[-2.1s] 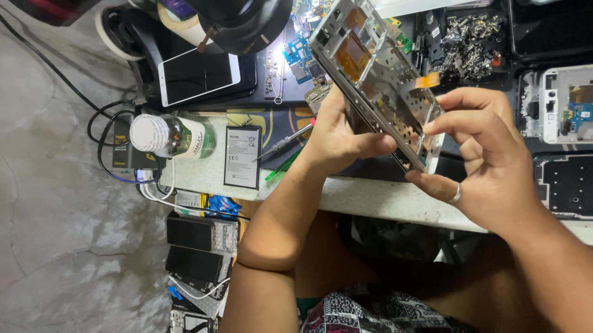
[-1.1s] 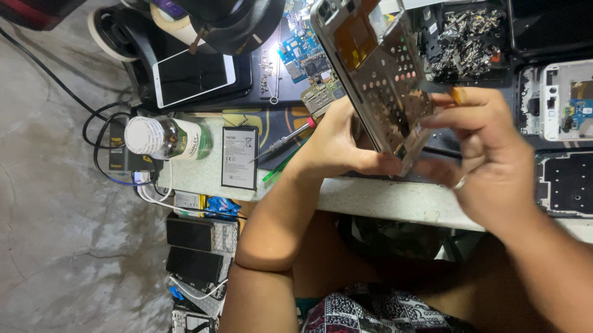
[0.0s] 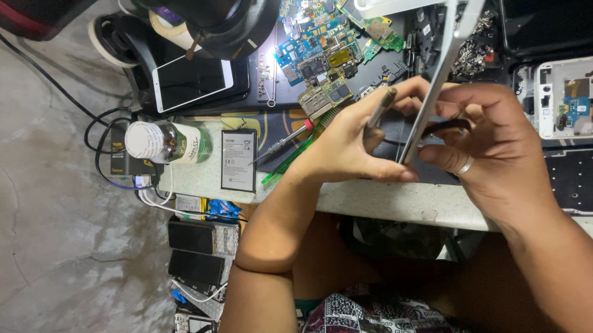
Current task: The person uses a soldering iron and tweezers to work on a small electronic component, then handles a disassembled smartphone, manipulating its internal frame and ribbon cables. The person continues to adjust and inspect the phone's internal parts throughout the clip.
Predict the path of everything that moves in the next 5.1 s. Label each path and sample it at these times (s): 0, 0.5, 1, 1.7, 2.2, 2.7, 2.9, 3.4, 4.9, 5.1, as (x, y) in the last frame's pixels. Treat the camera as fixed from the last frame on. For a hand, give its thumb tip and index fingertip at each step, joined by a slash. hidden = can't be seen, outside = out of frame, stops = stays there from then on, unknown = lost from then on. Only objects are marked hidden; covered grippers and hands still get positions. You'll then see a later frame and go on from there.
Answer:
perforated metal phone frame: (439, 74) (426, 80) (430, 77) (429, 79) (427, 87) (440, 82) (447, 87) (446, 84) (427, 80) (404, 68)
phone display panel with mirrored back: (431, 79) (417, 83) (420, 79) (418, 82) (412, 90) (396, 84) (390, 82) (376, 77) (331, 85) (323, 94)
slim metal hand tool: (380, 111) (379, 113) (379, 112) (381, 112) (375, 121) (364, 113) (367, 115) (378, 158) (357, 184) hidden
left hand: (411, 181)/(422, 96) (408, 183)/(418, 94) (411, 184)/(423, 90) (406, 185)/(416, 95) (401, 193)/(421, 107) (398, 176)/(412, 104) (388, 177)/(401, 114) (387, 150)/(405, 106) (381, 138)/(392, 134) (383, 126)/(372, 95)
right hand: (425, 154)/(444, 106) (431, 147)/(433, 130) (434, 149)/(436, 144) (440, 140)/(431, 135) (444, 157)/(428, 151) (444, 156)/(438, 147) (441, 161)/(442, 151) (453, 138)/(454, 134) (426, 144)/(424, 131) (442, 134)/(458, 104)

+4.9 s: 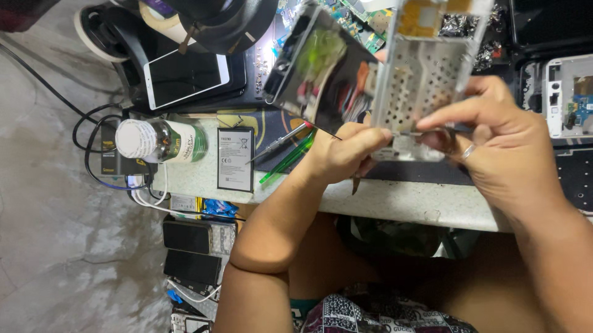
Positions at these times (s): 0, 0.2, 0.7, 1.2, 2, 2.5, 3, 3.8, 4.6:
perforated metal phone frame: (428, 72) (404, 60) (421, 57) (425, 61) (447, 64) (443, 64) (435, 63) (431, 81) (441, 72)
phone display panel with mirrored back: (329, 79) (321, 88) (361, 148) (364, 160) (370, 139) (361, 126) (334, 116) (336, 91) (356, 78)
left hand: (380, 133)/(392, 129) (383, 121)/(371, 89) (393, 125)/(390, 67) (394, 131)/(387, 77) (393, 140)/(419, 71) (392, 145)/(412, 85) (387, 118)/(415, 77) (396, 139)/(392, 100) (406, 126)/(383, 110)
right hand: (427, 139)/(426, 125) (445, 128)/(462, 98) (423, 129)/(432, 115) (418, 131)/(423, 115) (428, 152)/(433, 145) (426, 153)/(430, 140) (420, 143)/(492, 81) (429, 162)/(432, 151) (473, 131)/(454, 121)

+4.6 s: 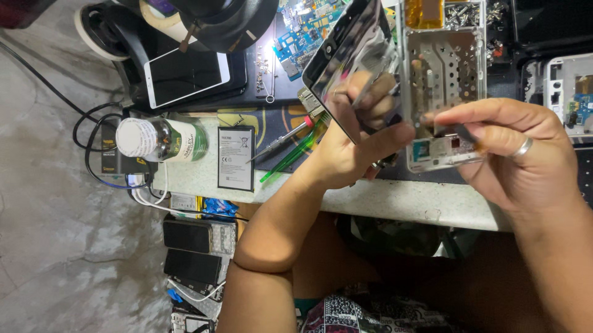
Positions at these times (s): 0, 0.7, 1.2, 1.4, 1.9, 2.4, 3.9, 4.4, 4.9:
perforated metal phone frame: (445, 74) (443, 71) (434, 65) (432, 63) (430, 66) (428, 65) (437, 75) (450, 83) (439, 80)
phone display panel with mirrored back: (359, 79) (340, 88) (327, 91) (325, 91) (321, 91) (321, 92) (324, 89) (327, 89) (348, 92)
left hand: (410, 127)/(386, 111) (397, 134)/(376, 110) (394, 128)/(385, 111) (390, 130)/(390, 121) (387, 135)/(392, 131) (385, 128)/(369, 112) (397, 135)/(385, 125) (384, 128)/(384, 57) (409, 147)/(389, 71)
right hand: (476, 133)/(457, 123) (436, 141)/(445, 127) (423, 132)/(458, 118) (424, 135)/(456, 117) (433, 133)/(453, 118) (426, 142)/(441, 119) (442, 149)/(437, 136) (469, 147)/(461, 95) (478, 138)/(465, 115)

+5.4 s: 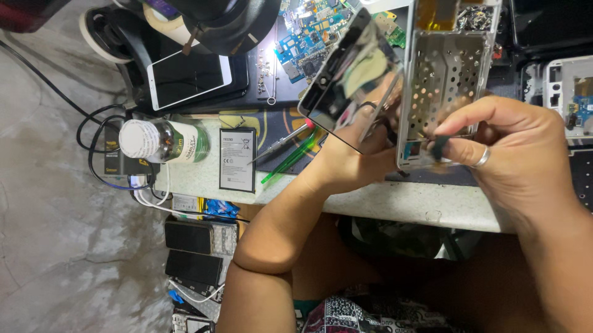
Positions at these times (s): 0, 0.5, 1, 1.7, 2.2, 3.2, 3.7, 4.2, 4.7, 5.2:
perforated metal phone frame: (447, 74) (450, 71) (454, 71) (476, 68) (474, 68) (490, 80) (497, 68) (471, 75) (457, 82) (465, 82)
phone display panel with mirrored back: (359, 85) (370, 82) (375, 79) (396, 80) (388, 76) (393, 82) (412, 93) (402, 114) stops
left hand: (406, 156)/(394, 85) (426, 144)/(425, 115) (413, 133)/(415, 118) (405, 139)/(410, 120) (400, 135)/(417, 122) (412, 144)/(422, 123) (402, 133)/(357, 47) (391, 138)/(404, 126) (404, 152)/(411, 134) (397, 147)/(407, 137)
right hand: (441, 144)/(444, 131) (438, 143)/(443, 136) (432, 142)/(431, 135) (469, 123)/(468, 108) (476, 115)/(467, 109) (468, 141)/(479, 127) (466, 131)/(480, 114) (448, 138)/(457, 120) (443, 145)/(454, 122) (456, 152)/(453, 126)

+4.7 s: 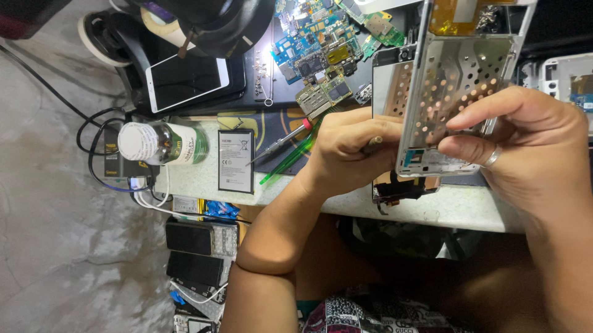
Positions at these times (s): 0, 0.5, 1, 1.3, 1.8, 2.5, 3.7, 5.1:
perforated metal phone frame: (461, 81) (469, 81) (473, 88) (465, 82) (473, 83) (452, 76) (452, 80) (467, 84)
phone display panel with mirrored back: (404, 117) (404, 117) (411, 117) (408, 113) (415, 111) (403, 105) (405, 120) (414, 125)
slim metal hand tool: (372, 145) (375, 146) (377, 150) (384, 145) (382, 145) (381, 141) (396, 173) hidden
left hand: (407, 151)/(415, 133) (400, 146)/(410, 136) (404, 159)/(411, 149) (409, 147)/(417, 132) (410, 150)/(415, 138) (409, 139)/(412, 125) (397, 154)/(420, 135) (406, 165)/(422, 145)
right hand: (447, 144)/(458, 122) (460, 152)/(457, 125) (457, 147)/(462, 133) (455, 145)/(456, 127) (458, 149)/(460, 136) (440, 138)/(457, 117) (439, 139)/(441, 139) (447, 150)/(473, 140)

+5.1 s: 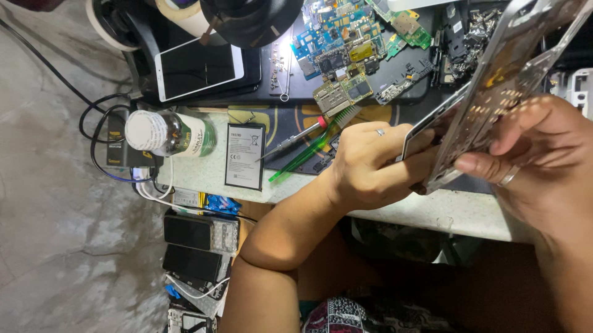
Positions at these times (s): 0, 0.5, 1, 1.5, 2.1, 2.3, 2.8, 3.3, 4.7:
phone display panel with mirrored back: (437, 128) (435, 128) (438, 117) (436, 120) (433, 116) (433, 114) (430, 121) (428, 118) (422, 112)
slim metal hand tool: hidden hidden (412, 175) (409, 174) (409, 171) (410, 170) (411, 174) (404, 171) (397, 159)
left hand: (424, 168)/(444, 149) (422, 159)/(445, 145) (435, 157)/(451, 142) (434, 161)/(446, 140) (429, 163)/(439, 141) (426, 164)/(436, 142) (432, 172)/(441, 145) (428, 162)/(448, 143) (413, 151)/(428, 136)
right hand: (467, 155)/(497, 146) (472, 160)/(498, 132) (475, 163)/(498, 136) (484, 158)/(501, 120) (462, 155)/(468, 149) (469, 160)/(473, 153) (471, 157)/(475, 143) (470, 164)/(480, 143) (466, 161)/(472, 137)

